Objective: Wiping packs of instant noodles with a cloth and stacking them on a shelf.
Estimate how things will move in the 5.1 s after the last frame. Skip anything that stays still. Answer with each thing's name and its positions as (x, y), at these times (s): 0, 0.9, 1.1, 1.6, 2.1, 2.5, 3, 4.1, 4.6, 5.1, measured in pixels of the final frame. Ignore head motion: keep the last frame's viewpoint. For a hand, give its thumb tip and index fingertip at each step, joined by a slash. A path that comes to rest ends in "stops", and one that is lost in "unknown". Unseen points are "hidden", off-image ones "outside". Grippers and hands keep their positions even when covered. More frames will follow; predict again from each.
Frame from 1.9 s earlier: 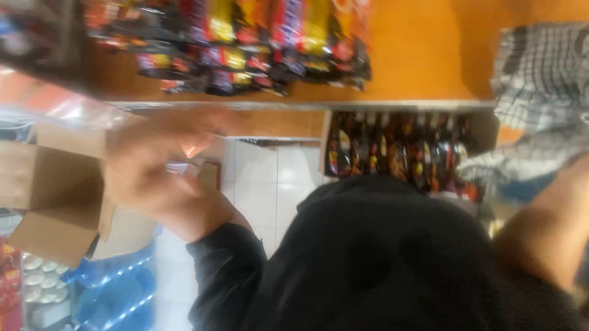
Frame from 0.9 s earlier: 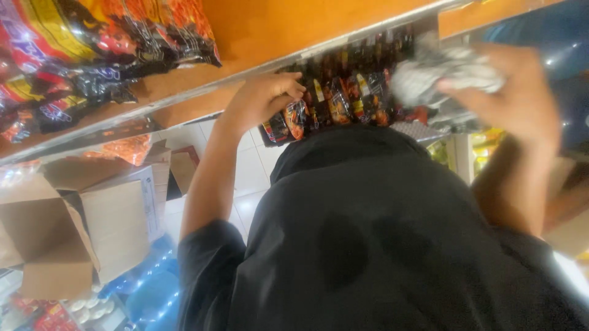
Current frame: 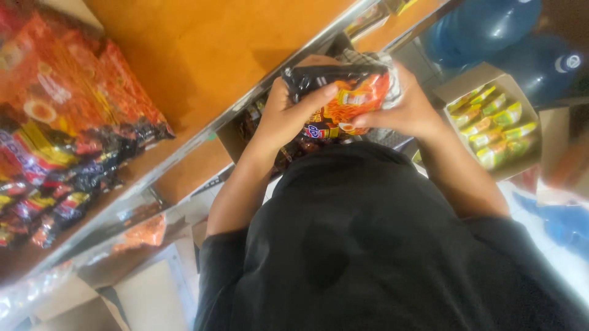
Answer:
checkered cloth: (385, 74) (421, 44) (499, 39) (400, 35) (460, 24) (353, 92) (263, 21) hidden hidden (353, 101)
orange seaweed noodle pack: (336, 101) (357, 99) (370, 54) (343, 35) (369, 35) (278, 47) (182, 133) outside outside hidden
left hand: (338, 92)/(342, 72) (346, 81)/(357, 71) (340, 49)/(359, 50) (312, 63)/outside (267, 29)/outside (303, 116)/(279, 50) (268, 173)/(162, 123) (5, 170)/outside outside (226, 185)/(233, 167)
right hand: (358, 122)/(358, 64) (401, 73)/(427, 51) (457, 37)/(501, 2) (368, 59)/outside (425, 72)/(430, 16) (339, 144)/(329, 84) (280, 48)/(258, 21) unknown

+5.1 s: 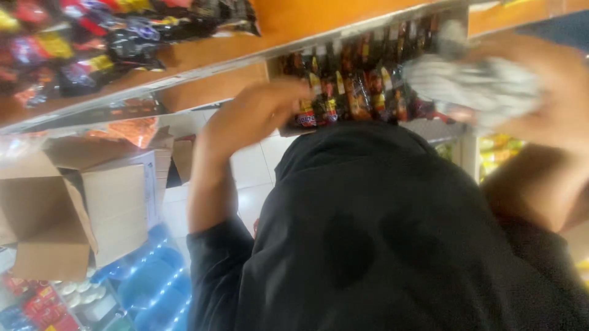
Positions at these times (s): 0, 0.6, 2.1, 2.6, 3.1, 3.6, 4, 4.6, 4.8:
checkered cloth: (474, 85) (421, 85) (527, 88) (532, 89) (587, 76) outside outside outside (440, 59)
black spicy chicken noodle pack: (304, 109) (301, 113) (479, 94) (474, 96) (487, 88) (550, 56) (511, 63) outside outside
left hand: (292, 110)/(310, 94) (297, 117)/(311, 90) (451, 84)/(483, 60) (454, 69)/(476, 55) (459, 66)/(498, 44) (512, 87)/(556, 18) (434, 29)/(503, 36) (453, 72)/outside (373, 49)/outside
right hand: (512, 105)/(522, 53) (413, 109)/(422, 65) (472, 131)/(509, 77) (477, 138)/(523, 76) (503, 125)/(558, 65) outside outside (491, 55)/outside (368, 148)/(364, 126)

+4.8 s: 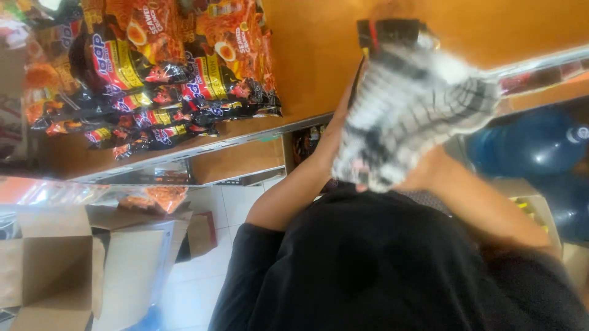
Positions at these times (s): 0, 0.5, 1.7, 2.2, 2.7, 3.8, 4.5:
checkered cloth: (410, 110) (363, 78) (527, 126) (510, 148) (507, 141) (518, 134) (501, 95)
black spicy chicken noodle pack: (387, 37) (308, 46) hidden hidden hidden (305, 25) (305, 25)
black spicy chicken noodle pack: hidden hidden hidden (331, 152) (332, 156) (425, 136) (442, 99)
left hand: (363, 103)/(359, 52) (311, 74)/(301, 33) unknown
right hand: (364, 177)/(360, 156) (337, 148)/(335, 135) (539, 150)/(575, 143) (539, 160)/(561, 150) (531, 146)/(533, 140) (508, 123)/(524, 120) (459, 116)/(488, 98)

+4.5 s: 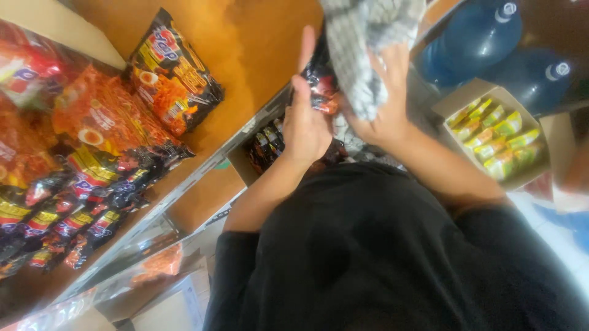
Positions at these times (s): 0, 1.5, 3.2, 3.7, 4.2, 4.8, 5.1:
checkered cloth: (368, 46) (313, 34) (400, 29) (418, 62) (399, 60) (379, 68) (438, 61)
black spicy chicken noodle pack: (322, 78) (260, 88) hidden hidden hidden (162, 67) (162, 67)
orange seaweed noodle pack: hidden hidden hidden (298, 143) (306, 133) (346, 109) (358, 60)
left hand: (296, 82)/(313, 37) (245, 98)/(229, 50) unknown
right hand: (348, 82)/(360, 54) (342, 86)/(326, 70) (433, 34)/(442, 7) (444, 47)/(438, 34) (409, 79)/(411, 50) (376, 87)/(381, 60) (419, 66)/(426, 49)

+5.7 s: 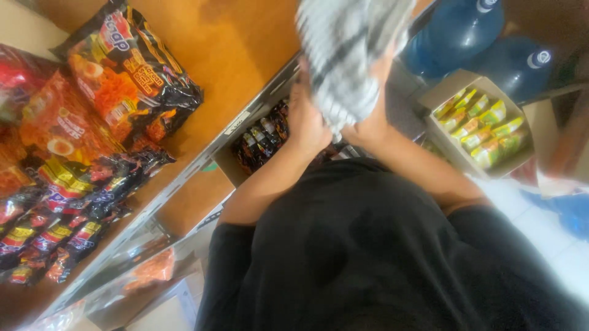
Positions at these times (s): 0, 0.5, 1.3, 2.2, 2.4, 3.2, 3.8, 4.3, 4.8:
checkered cloth: (350, 55) (414, 55) (296, 91) (307, 36) (318, 31) (354, 15) (360, 17) (359, 43) (358, 64)
orange seaweed noodle pack: (344, 55) (350, 47) (221, 54) (69, 137) (11, 169) (109, 103) (76, 142) (86, 120) (96, 97)
left hand: (304, 75)/(335, 57) (274, 49)/(317, 39) (248, 118)/(256, 77) unknown
right hand: (333, 73)/(366, 28) (391, 71)/(388, 43) (304, 115)/(293, 87) (298, 93)/(290, 74) (309, 79)/(303, 53) (356, 43)/(367, 14) (367, 41)/(383, 5) unknown

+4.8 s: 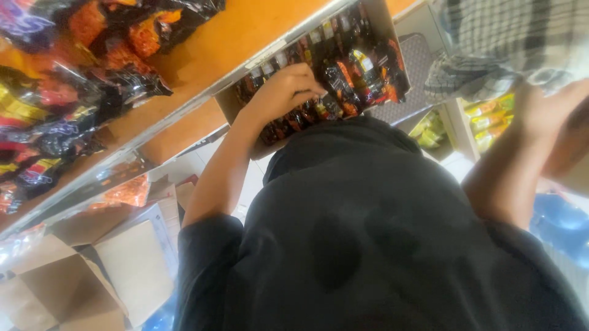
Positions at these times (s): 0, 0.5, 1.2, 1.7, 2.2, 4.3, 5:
checkered cloth: (403, 29) (393, 51) (396, 50) (461, 24) (588, 41) outside (183, 26)
orange seaweed noodle pack: outside outside outside outside outside outside (31, 32)
black spicy chicken noodle pack: (322, 103) (343, 95) (368, 69) (393, 43) outside outside outside
left hand: (315, 98)/(321, 92) (336, 70)/(338, 56) (351, 62)/(363, 60) (376, 35)/outside outside (16, 86)/outside (28, 112)/outside

